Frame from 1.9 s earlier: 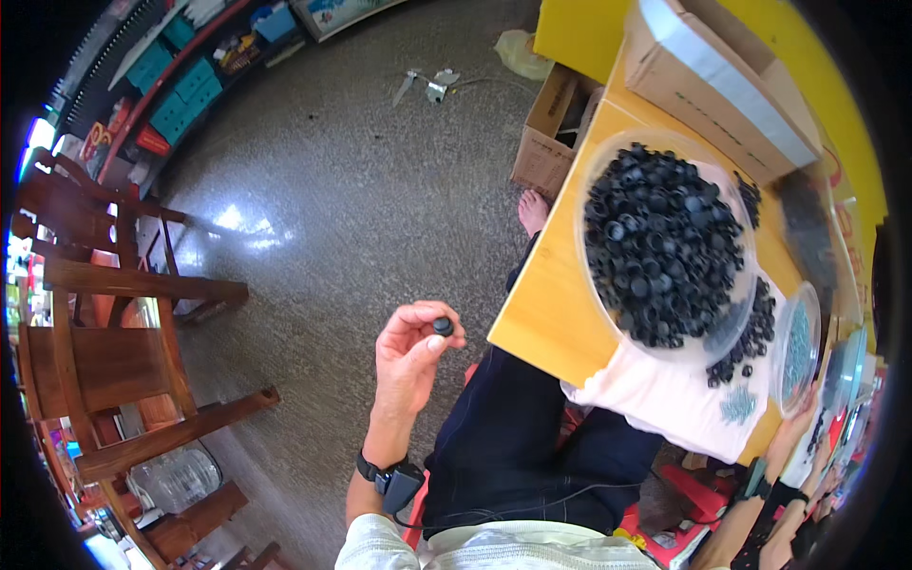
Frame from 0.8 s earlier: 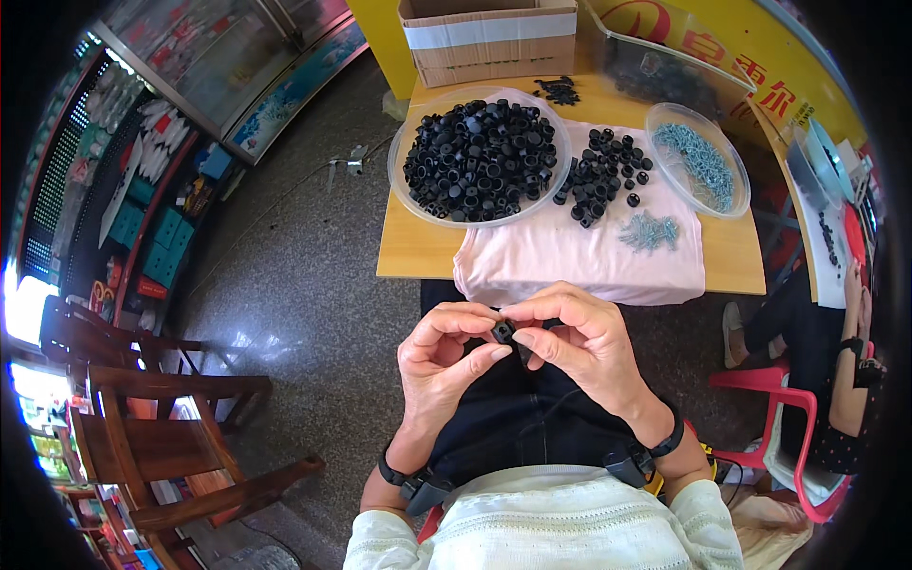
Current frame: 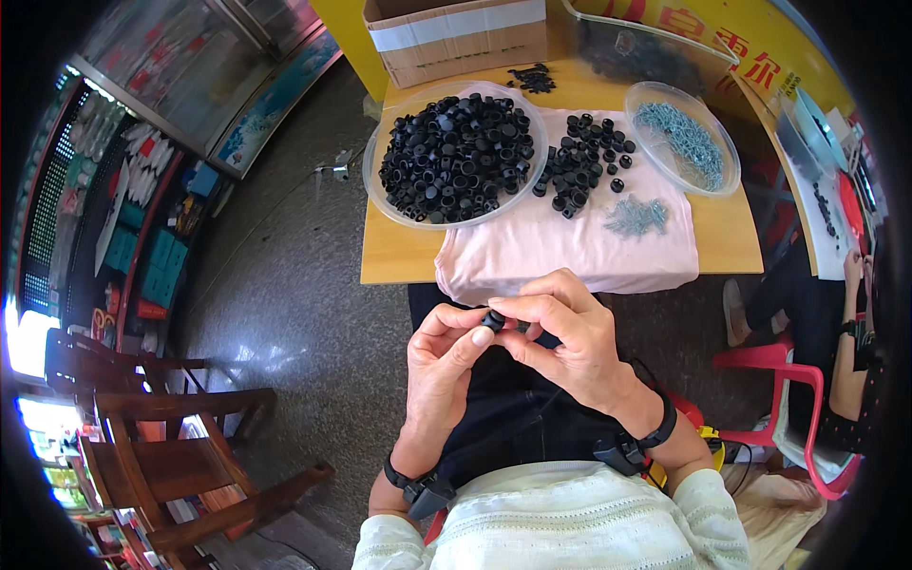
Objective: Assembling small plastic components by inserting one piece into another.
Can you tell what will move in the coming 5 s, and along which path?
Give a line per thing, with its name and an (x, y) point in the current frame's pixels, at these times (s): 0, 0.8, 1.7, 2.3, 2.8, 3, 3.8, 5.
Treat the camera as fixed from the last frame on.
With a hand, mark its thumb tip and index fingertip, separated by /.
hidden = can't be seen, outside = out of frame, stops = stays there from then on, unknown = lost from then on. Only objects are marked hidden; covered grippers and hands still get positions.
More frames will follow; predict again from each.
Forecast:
small black plastic cap: (493, 321) (494, 305) (518, 323) (539, 347) (553, 346) (542, 344) (559, 361) (557, 344)
left hand: (481, 330)/(476, 318) (482, 315)/(489, 310) (495, 323)/(530, 318) (518, 351)/(550, 341) (536, 353)/(545, 324) (529, 350)/(529, 321) (558, 373)/(556, 353) (548, 354)/(549, 331)
right hand: (511, 335)/(503, 305) (509, 314)/(505, 291) (529, 335)/(530, 313) (552, 354)/(557, 341) (562, 355)/(581, 346) (561, 364)/(571, 344) (570, 367)/(570, 351) (569, 359)/(566, 342)

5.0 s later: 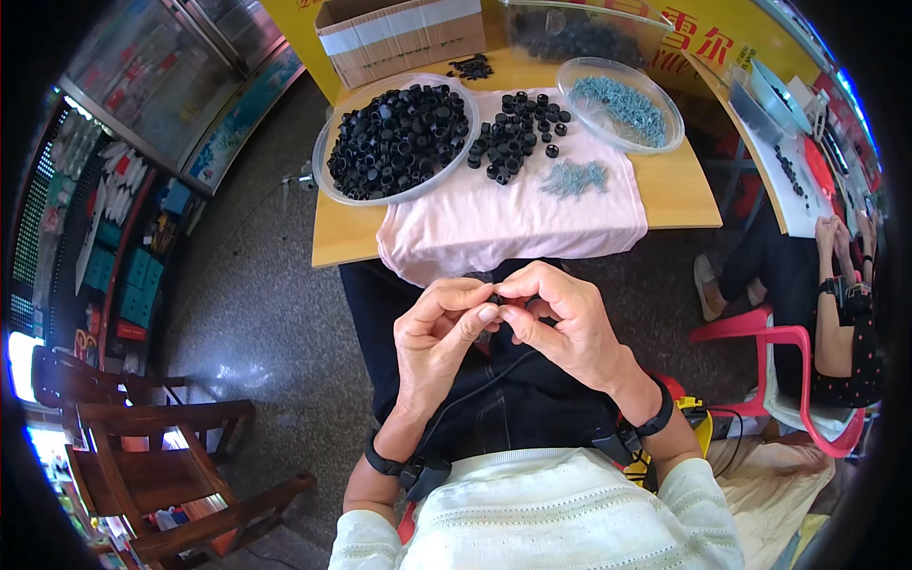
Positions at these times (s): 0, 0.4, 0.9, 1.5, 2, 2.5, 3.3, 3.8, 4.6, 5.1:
small black plastic cap: (496, 301) (505, 302) (489, 292) (508, 309) (533, 317) hidden hidden hidden hidden (625, 256)
left hand: (489, 312)/(487, 289) (499, 312)/(497, 300) (488, 302)/(481, 276) (507, 319)/(510, 290) (525, 325)/(538, 296) (553, 322)/(560, 309) (548, 347)/(559, 321) (560, 315)/(571, 295) (579, 296)/(586, 285) (621, 260)/(630, 248)
right hand: (510, 314)/(504, 296) (501, 310)/(509, 289) (507, 290)/(512, 289) (521, 304)/(526, 309) (545, 311)/(534, 312) (553, 315)/(555, 314) (563, 334)/(554, 337) (598, 288)/(590, 299) (666, 260)/(653, 273) (684, 252)/(651, 255)

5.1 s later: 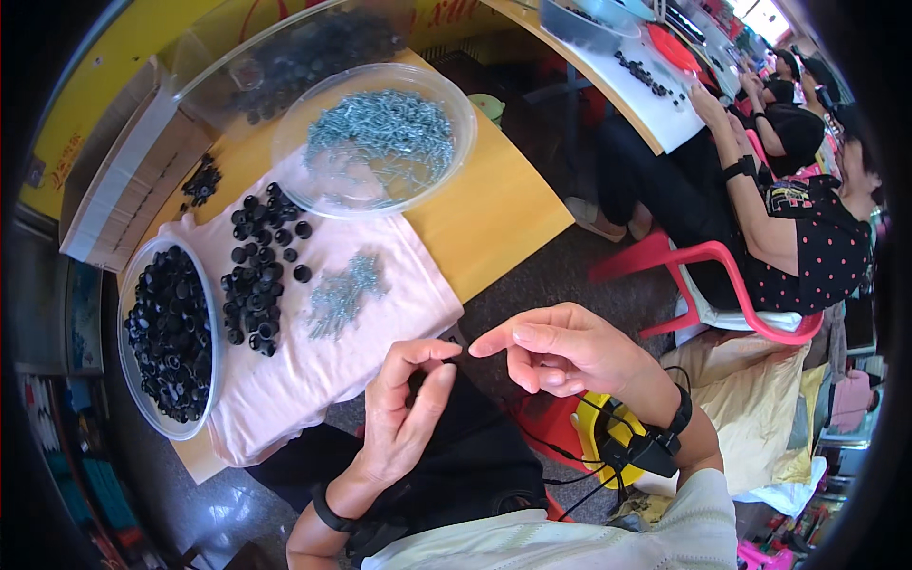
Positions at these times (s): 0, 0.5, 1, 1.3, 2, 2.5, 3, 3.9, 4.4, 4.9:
small black plastic cap: (446, 362) (443, 364) (441, 366) (438, 375) (441, 408) (426, 369) (411, 331) (418, 333) (419, 328) (424, 328)
left hand: (443, 369)/(449, 349) (463, 355)/(462, 339) (429, 361)/(464, 350) (444, 389)/(446, 356) (442, 423)/(438, 393) (407, 376)/(404, 355) (412, 338)/(410, 320) (419, 342)/(414, 335) (418, 333)/(404, 329) (386, 338)/(379, 334)
right hand: (521, 331)/(478, 347) (514, 361)/(465, 358) (529, 337)/(478, 332) (529, 352)/(502, 349) (450, 411)/(437, 408) (411, 360)/(416, 360) (421, 314)/(431, 313) (475, 151)/(498, 125) (481, 152)/(499, 127) (258, 375)/(183, 148)

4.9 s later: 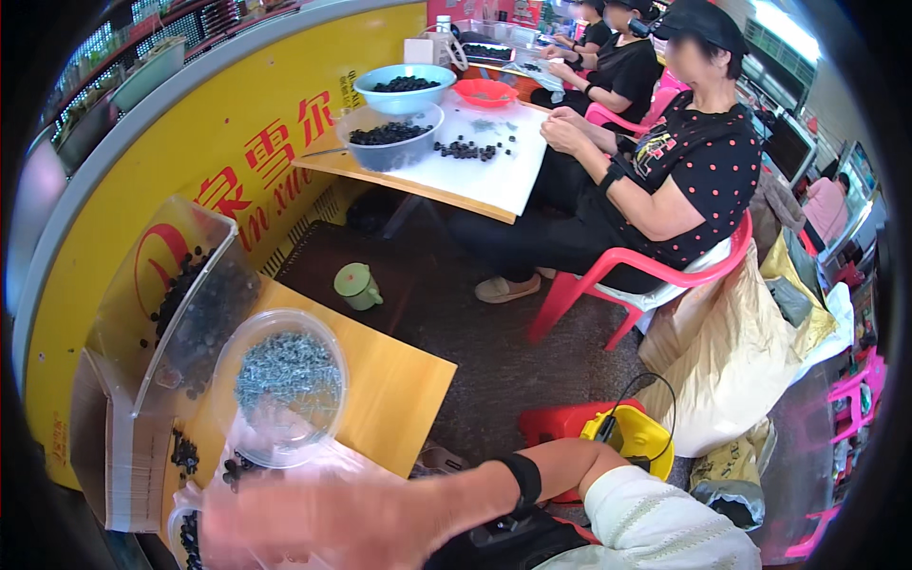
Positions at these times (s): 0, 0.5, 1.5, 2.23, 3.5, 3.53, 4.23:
left hand: (385, 507)/(379, 505) (404, 499)/(399, 492) (366, 556)/(348, 554) outside outside/(332, 568) stops
right hand: outside/(227, 550) (285, 548)/outside (358, 563)/(359, 539) outside outside/(337, 560) outside/(336, 561) outside

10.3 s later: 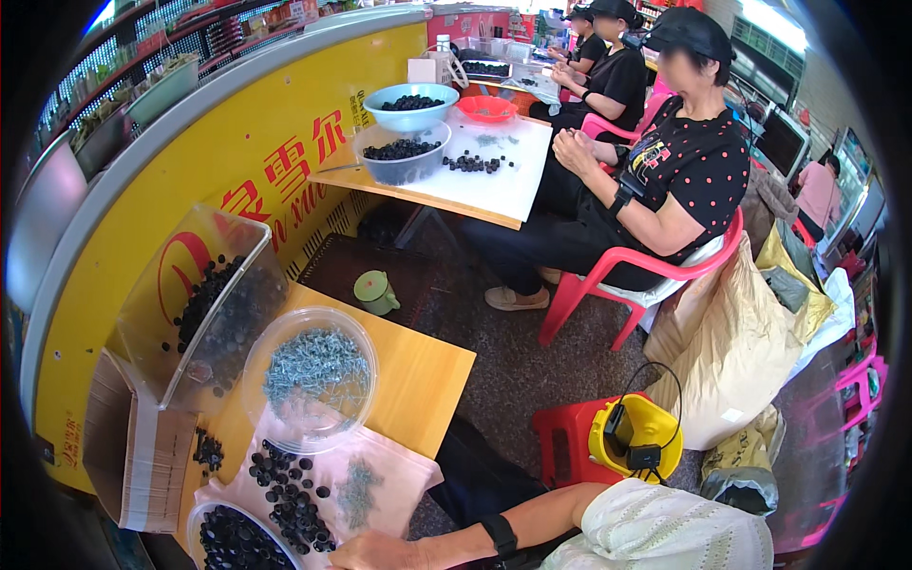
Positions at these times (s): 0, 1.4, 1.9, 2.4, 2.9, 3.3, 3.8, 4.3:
left hand: outside/(338, 569) (337, 567)/(323, 558) outside/(352, 566) (395, 568)/(368, 562) outside (499, 567)/(493, 569) (494, 565)/(484, 559) (493, 561)/(485, 558)
right hand: outside (327, 560)/(342, 563) (361, 569)/outside (388, 565)/(379, 561) outside/(444, 565) (490, 560)/(494, 553) (492, 560)/(487, 555) (488, 557)/(492, 547)

